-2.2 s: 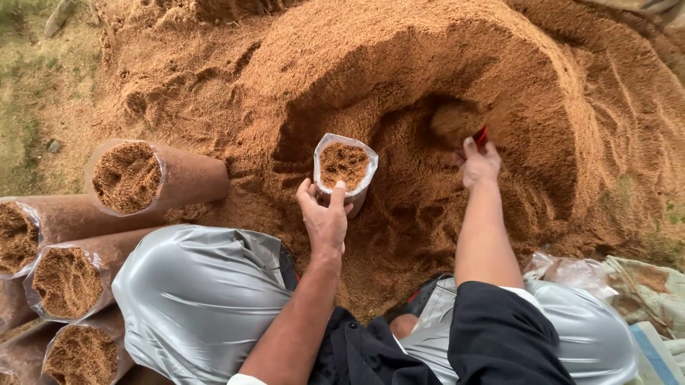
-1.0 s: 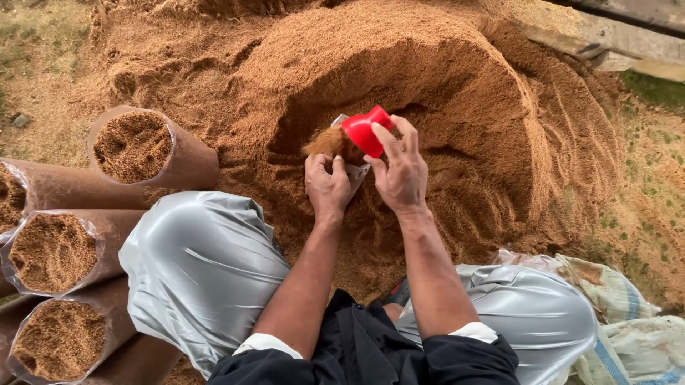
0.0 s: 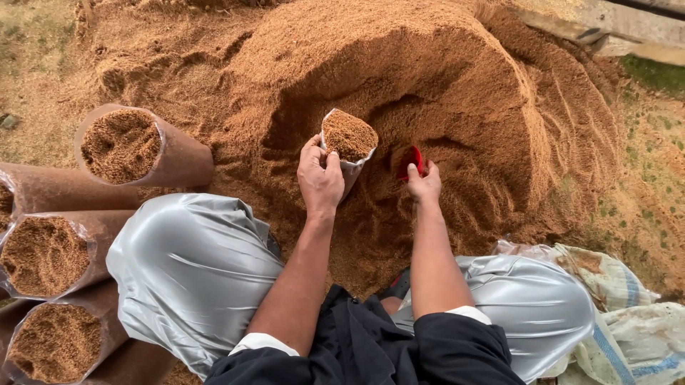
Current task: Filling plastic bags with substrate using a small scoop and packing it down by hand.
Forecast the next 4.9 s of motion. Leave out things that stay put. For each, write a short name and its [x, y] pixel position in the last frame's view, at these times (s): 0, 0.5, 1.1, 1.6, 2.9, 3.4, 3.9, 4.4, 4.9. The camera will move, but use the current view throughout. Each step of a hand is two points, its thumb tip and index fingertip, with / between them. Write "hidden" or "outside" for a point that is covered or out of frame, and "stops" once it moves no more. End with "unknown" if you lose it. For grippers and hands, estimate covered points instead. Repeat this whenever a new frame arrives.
clear plastic bag of substrate: [348, 145] [345, 142] [337, 146] [336, 147] [347, 167] [348, 169] [346, 168] [347, 171] [341, 169]
left hand: [333, 156]/[335, 160] [328, 159]/[332, 163] [322, 168]/[327, 170] [322, 169]/[327, 172] [331, 149]/[334, 150] [332, 151]/[335, 150] [327, 148]/[332, 145] [326, 150]/[330, 147] [330, 153]/[327, 145]
right hand: [414, 165]/[432, 161] [340, 172]/[336, 141] [339, 169]/[328, 140] [340, 161]/[332, 159] [339, 204]/[347, 163] [338, 201]/[341, 171] [345, 198]/[353, 165] [352, 198]/[344, 166] [337, 199]/[341, 165]

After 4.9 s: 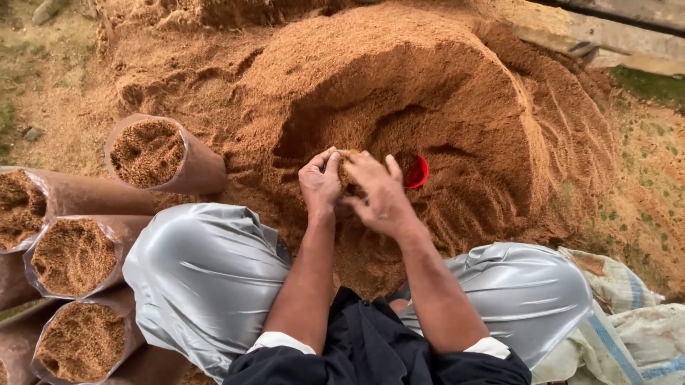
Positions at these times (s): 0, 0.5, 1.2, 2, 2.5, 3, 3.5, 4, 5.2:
clear plastic bag of substrate: [348, 171] [358, 172] [359, 173] [354, 174] [357, 176] [349, 173] [349, 171] [348, 173] [300, 110]
left hand: [338, 155]/[335, 149] [368, 178]/[325, 141] [368, 163]/[317, 139] [331, 160]/[330, 158] [330, 164]/[334, 164] [326, 166]/[322, 168] [330, 163]/[321, 160] [331, 166]/[325, 163] [268, 130]/[283, 138]
right hand: [344, 200]/[348, 167] [380, 177]/[378, 184] [378, 181]/[379, 189] [377, 174]/[383, 174] [389, 168]/[385, 164] [367, 168]/[382, 159] [367, 181]/[372, 185] [356, 190]/[364, 187] [346, 154]/[350, 131]

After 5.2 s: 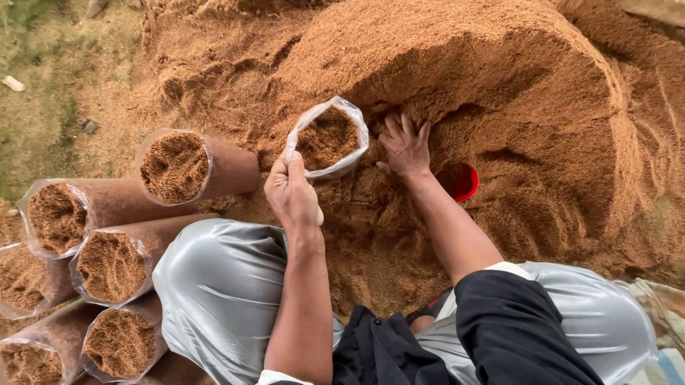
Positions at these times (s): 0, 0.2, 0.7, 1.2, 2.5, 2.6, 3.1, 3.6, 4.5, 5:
clear plastic bag of substrate: [327, 139] [323, 137] [311, 126] [315, 126] [309, 130] [312, 130] [375, 138] [394, 146] [407, 153] [407, 153]
left hand: [294, 160]/[309, 169] [288, 157]/[300, 169] [276, 148]/[289, 162] [281, 152]/[295, 161] [276, 156]/[290, 166] [280, 156]/[294, 167] [342, 154]/[351, 162] [376, 149]/[368, 154] [383, 146]/[381, 141] [380, 133]/[378, 140]
right hand: [381, 165]/[386, 141] [400, 170]/[403, 149] [401, 150]/[409, 147] [360, 156]/[365, 151] [353, 165]/[356, 160] [371, 164]/[373, 159] [413, 148]/[417, 145] [423, 138]/[426, 142] [438, 134]/[437, 128] [433, 130]/[435, 122]

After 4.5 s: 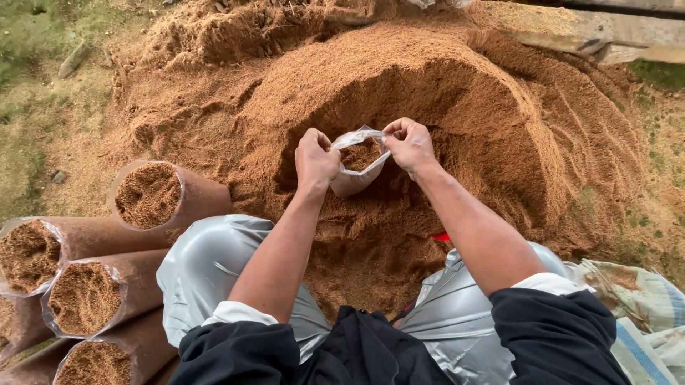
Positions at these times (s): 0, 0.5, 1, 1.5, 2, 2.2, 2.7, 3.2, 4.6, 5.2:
clear plastic bag of substrate: [358, 160] [357, 160] [356, 161] [351, 157] [354, 163] [354, 161] [353, 155] [351, 154] [366, 142] [363, 147]
small red scoop: [441, 234] [441, 234] [441, 234] [441, 234] [441, 234] [441, 234] [444, 208] [436, 186] [448, 154] [395, 128]
left hand: [335, 156]/[332, 152] [329, 144]/[328, 150] [341, 150]/[329, 162] [344, 169]/[341, 183] [333, 158]/[331, 170] [335, 153]/[327, 164] [337, 145]/[322, 156] [343, 146]/[324, 154] [361, 152]/[357, 163] [354, 146]/[359, 162]
right hand: [383, 141]/[381, 135] [377, 137]/[378, 130] [373, 134]/[373, 133] [362, 148]/[378, 125] [396, 154]/[409, 136] [456, 198]/[466, 178] [451, 211]/[451, 209] [433, 188]/[448, 179] [459, 151]/[456, 144] [387, 137]/[409, 112]

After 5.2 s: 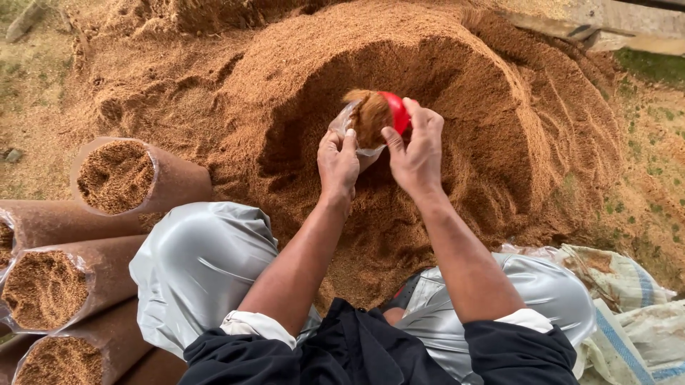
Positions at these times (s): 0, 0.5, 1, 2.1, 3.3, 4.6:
small red scoop: [392, 113] [453, 112] [445, 157] [390, 116] [443, 177] [443, 177]
left hand: [348, 132]/[352, 149] [344, 136]/[350, 151] [348, 138]/[349, 155] [359, 134]/[361, 150] [335, 146]/[336, 157] [330, 152]/[333, 164]
right hand: [383, 123]/[406, 98] [446, 117]/[470, 104] [446, 157]/[457, 157] [371, 129]/[393, 104] [396, 132]/[392, 137] [345, 165]/[343, 159]

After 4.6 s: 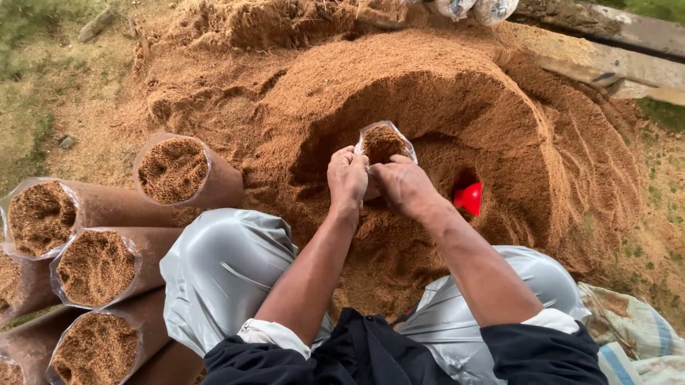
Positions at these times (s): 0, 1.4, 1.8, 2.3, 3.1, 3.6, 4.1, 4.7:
left hand: [367, 164]/[368, 176] [364, 142]/[368, 147] [363, 139]/[365, 144] [362, 139]/[362, 144] [367, 142]/[368, 146] [364, 143]/[366, 144] [409, 153]/[404, 163] [401, 167]/[405, 170]
right hand: [377, 179]/[376, 174] [372, 199]/[368, 153] [366, 197]/[362, 163] [371, 183]/[377, 177] [370, 182]/[370, 161] [409, 151]/[423, 153] [425, 153]/[424, 159] [428, 157]/[427, 164]

